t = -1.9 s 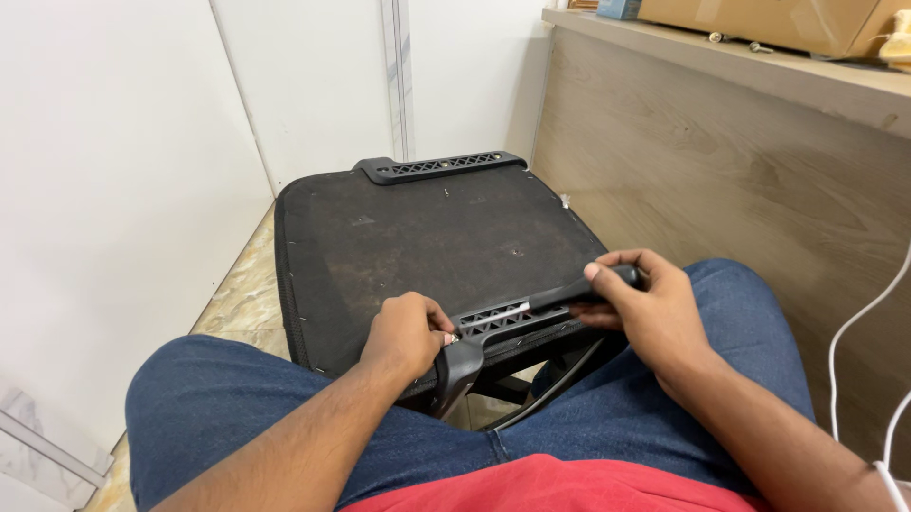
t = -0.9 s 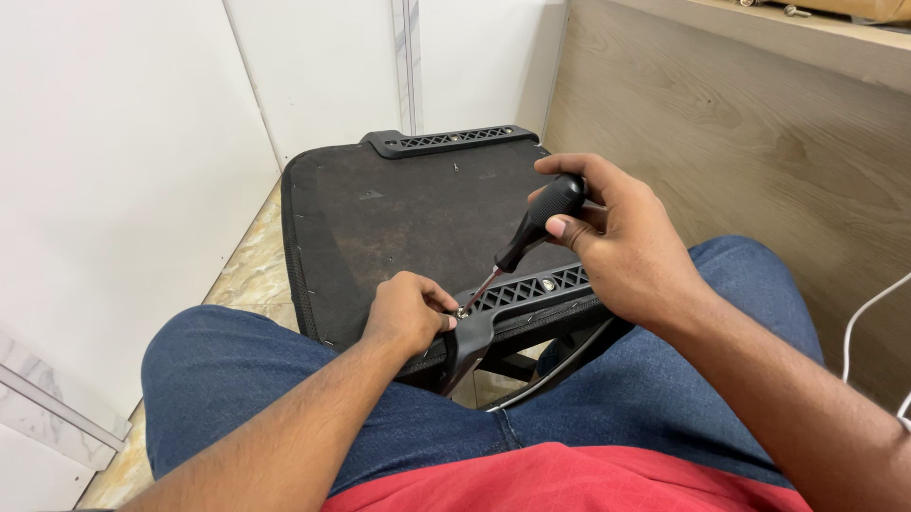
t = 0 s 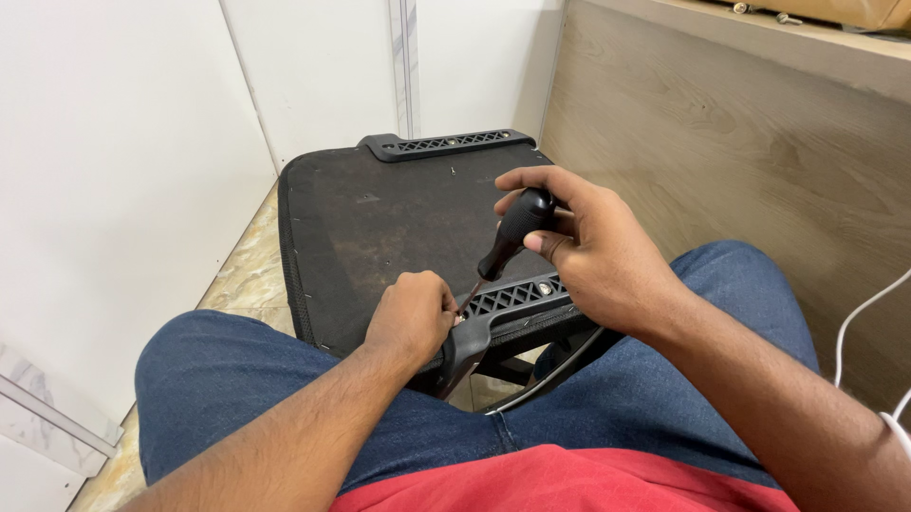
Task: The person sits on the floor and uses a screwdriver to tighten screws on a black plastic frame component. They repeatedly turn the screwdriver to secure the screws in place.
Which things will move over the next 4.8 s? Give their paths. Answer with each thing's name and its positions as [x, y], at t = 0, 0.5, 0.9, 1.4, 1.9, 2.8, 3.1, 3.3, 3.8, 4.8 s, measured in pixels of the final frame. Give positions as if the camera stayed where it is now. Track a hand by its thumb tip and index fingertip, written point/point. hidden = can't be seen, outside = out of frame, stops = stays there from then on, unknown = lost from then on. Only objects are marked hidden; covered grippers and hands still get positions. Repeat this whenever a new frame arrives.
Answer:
black-handled screwdriver: [510, 239] [486, 245] [475, 230] [471, 246] [475, 241] [472, 228] [472, 241] [460, 244] [468, 239] [468, 245]
right hand: [533, 243]/[504, 190] [501, 252]/[468, 198] [445, 249]/[443, 189] [483, 248]/[453, 209] [492, 244]/[466, 174] [453, 240]/[449, 194] [485, 237]/[459, 165] [474, 248]/[443, 198] [467, 240]/[456, 180] [494, 239]/[455, 205]

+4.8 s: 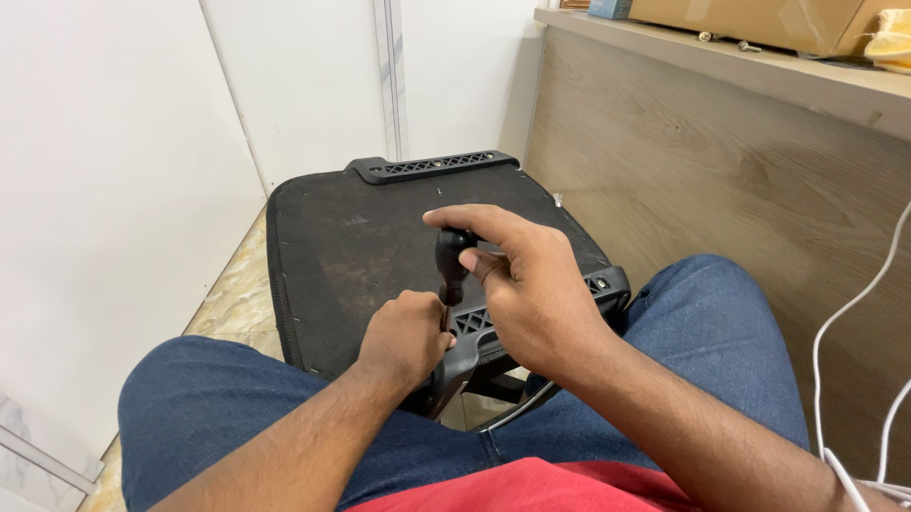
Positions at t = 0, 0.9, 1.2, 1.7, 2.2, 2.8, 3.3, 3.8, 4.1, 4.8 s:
right hand: [476, 260]/[438, 227] [432, 278]/[434, 238] [468, 264]/[439, 227] [471, 256]/[437, 206] [457, 258]/[432, 204] [461, 266]/[432, 216] [464, 262]/[440, 211] [441, 255]/[439, 226] [464, 256]/[438, 207] [432, 273]/[442, 215]

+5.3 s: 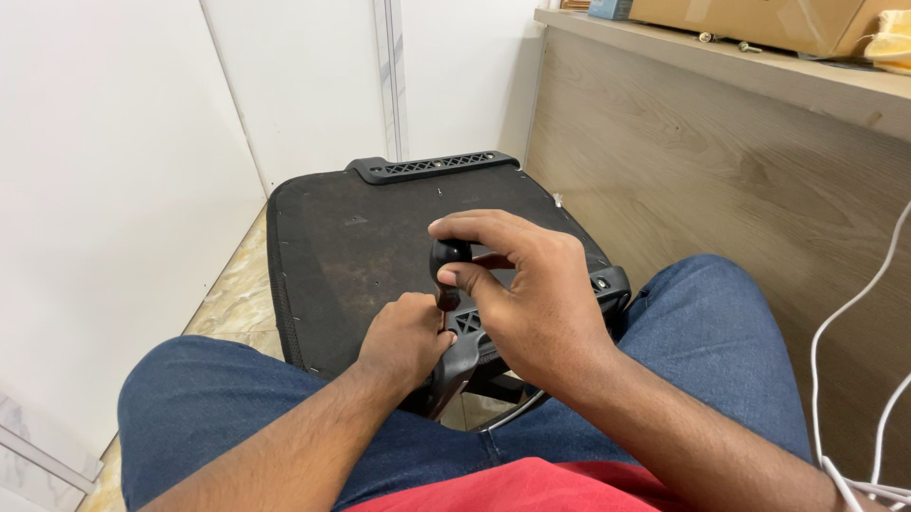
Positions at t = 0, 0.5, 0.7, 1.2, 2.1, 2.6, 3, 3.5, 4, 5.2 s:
right hand: [449, 267]/[435, 231] [428, 288]/[429, 242] [436, 273]/[428, 238] [430, 286]/[430, 249] [423, 287]/[422, 242] [457, 274]/[428, 238] [421, 291]/[423, 247] [443, 270]/[433, 223] [426, 279]/[426, 232] [454, 265]/[440, 232]

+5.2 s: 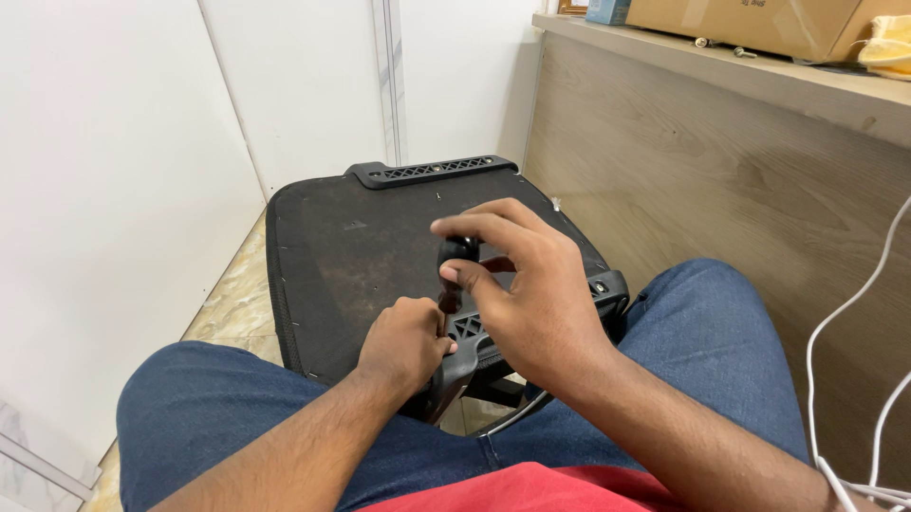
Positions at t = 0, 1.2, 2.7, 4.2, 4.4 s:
black-handled screwdriver: [453, 267] [454, 267] [450, 269] [441, 282] [444, 277]
right hand: [453, 268]/[440, 236] [436, 281]/[433, 231] [441, 282]/[430, 246] [452, 283]/[426, 246] [419, 290]/[421, 248]

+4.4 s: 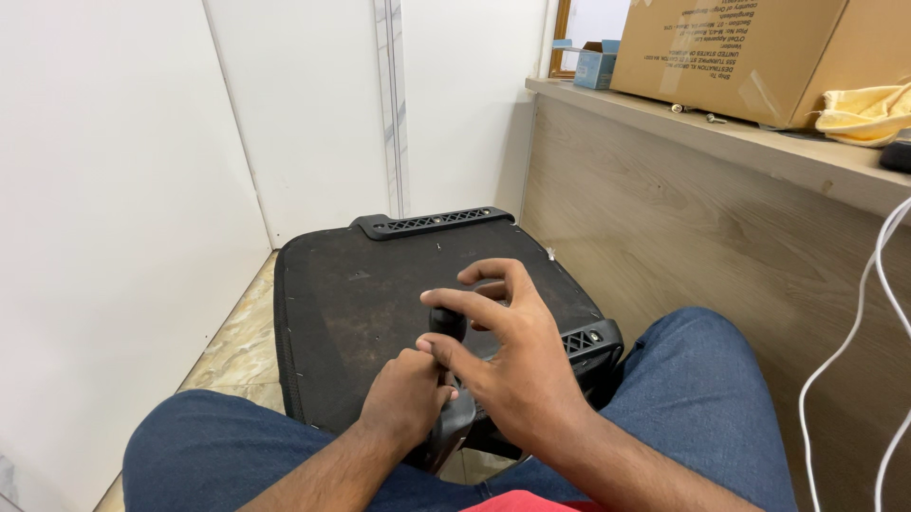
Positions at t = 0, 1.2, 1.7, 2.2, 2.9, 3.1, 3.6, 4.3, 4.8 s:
right hand: [422, 340]/[424, 300] [421, 340]/[423, 292] [451, 336]/[424, 295] [451, 341]/[437, 289] [430, 340]/[426, 309] [443, 331]/[427, 296] [436, 336]/[438, 302] [445, 336]/[439, 302] [430, 339]/[429, 306]

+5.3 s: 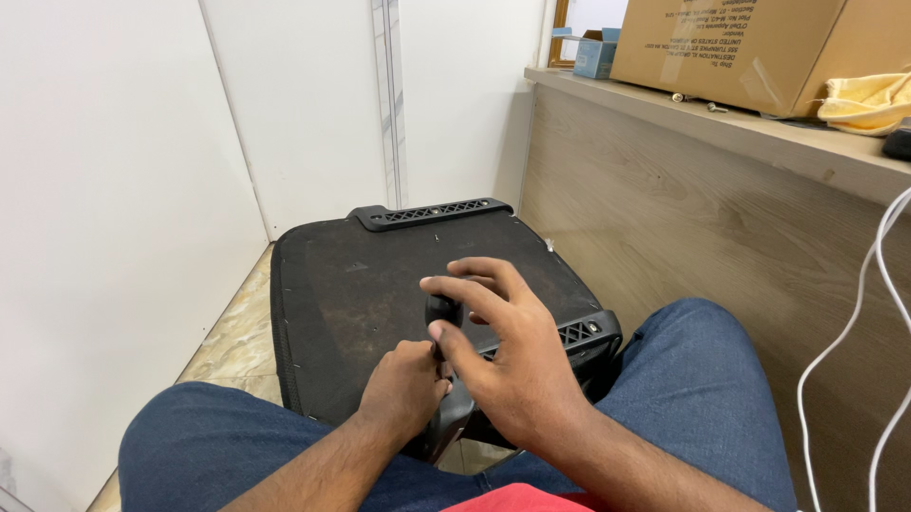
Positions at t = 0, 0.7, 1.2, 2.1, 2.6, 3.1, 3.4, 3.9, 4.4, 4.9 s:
right hand: [439, 334]/[430, 294] [435, 342]/[426, 300] [452, 322]/[424, 292] [431, 333]/[428, 289] [431, 336]/[434, 278] [459, 323]/[438, 286] [456, 329]/[434, 297] [436, 331]/[427, 291] [439, 337]/[429, 294] [430, 337]/[427, 298]

